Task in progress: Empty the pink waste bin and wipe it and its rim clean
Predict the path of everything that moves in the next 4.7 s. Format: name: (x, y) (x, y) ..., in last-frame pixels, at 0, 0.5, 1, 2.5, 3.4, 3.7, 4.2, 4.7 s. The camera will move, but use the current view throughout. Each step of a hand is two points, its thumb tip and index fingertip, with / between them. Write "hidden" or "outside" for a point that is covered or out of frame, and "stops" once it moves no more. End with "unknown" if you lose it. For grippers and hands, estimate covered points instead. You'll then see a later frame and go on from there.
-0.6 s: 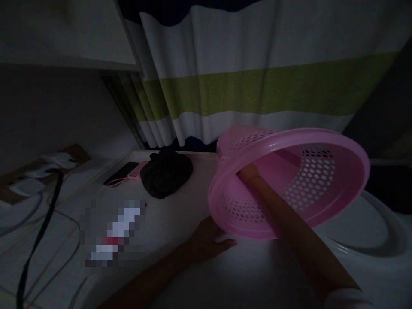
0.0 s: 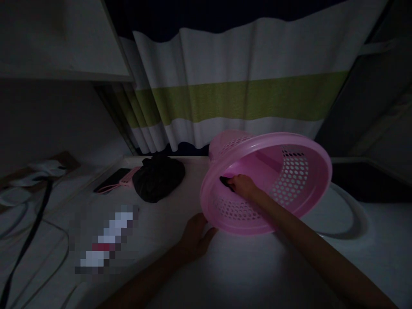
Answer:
pink perforated waste bin: (263, 181) (261, 180) (261, 180) (264, 183) (256, 182) stops
small dark wiping cloth: (226, 182) (228, 190) (227, 175) (234, 194) (225, 170) (224, 168) (229, 186) (227, 188)
left hand: (214, 228)/(216, 220) (209, 222)/(211, 217) (204, 220)/(207, 209) (212, 223)/(210, 217) (203, 220)/(201, 208) (216, 227)/(211, 209) (214, 224)/(209, 214) (206, 220)/(201, 210)
right hand: (231, 184)/(226, 184) (235, 194)/(231, 195) (231, 176)/(228, 176) (241, 194)/(238, 197) (226, 169)/(226, 170) (224, 168)/(225, 168) (236, 188)/(233, 191) (233, 189)/(233, 193)

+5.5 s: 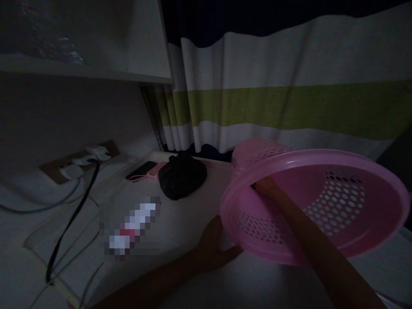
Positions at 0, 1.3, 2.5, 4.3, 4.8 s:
pink perforated waste bin: (306, 202) (297, 205) (291, 203) (278, 202) (277, 200)
small dark wiping cloth: (255, 187) (255, 204) (247, 186) (250, 199) hidden
left hand: (238, 247)/(231, 219) (238, 249)/(236, 231) (242, 247)/(236, 239) (233, 239)/(226, 217) (230, 233)/(223, 211)
right hand: (250, 181)/(246, 180) (263, 208)/(256, 209) (249, 187)/(244, 185) (254, 203)/(245, 201) unknown

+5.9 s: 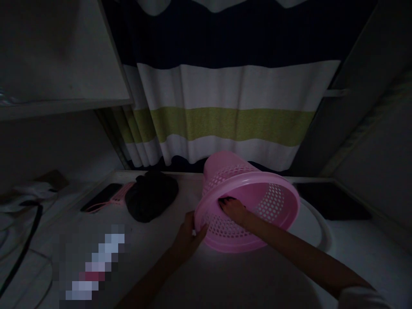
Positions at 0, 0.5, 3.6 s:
left hand: (204, 226)/(200, 216) (202, 211)/(201, 194) (208, 236)/(206, 225)
right hand: (225, 207)/(220, 205) (215, 185)/(215, 180) (220, 202)/(220, 199)

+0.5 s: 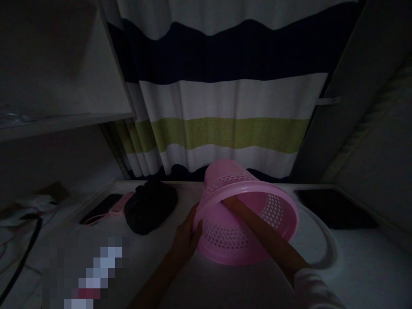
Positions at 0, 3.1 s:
left hand: (200, 222)/(199, 204) (207, 249)/(204, 237)
right hand: (215, 194)/(215, 189) (220, 212)/(220, 208)

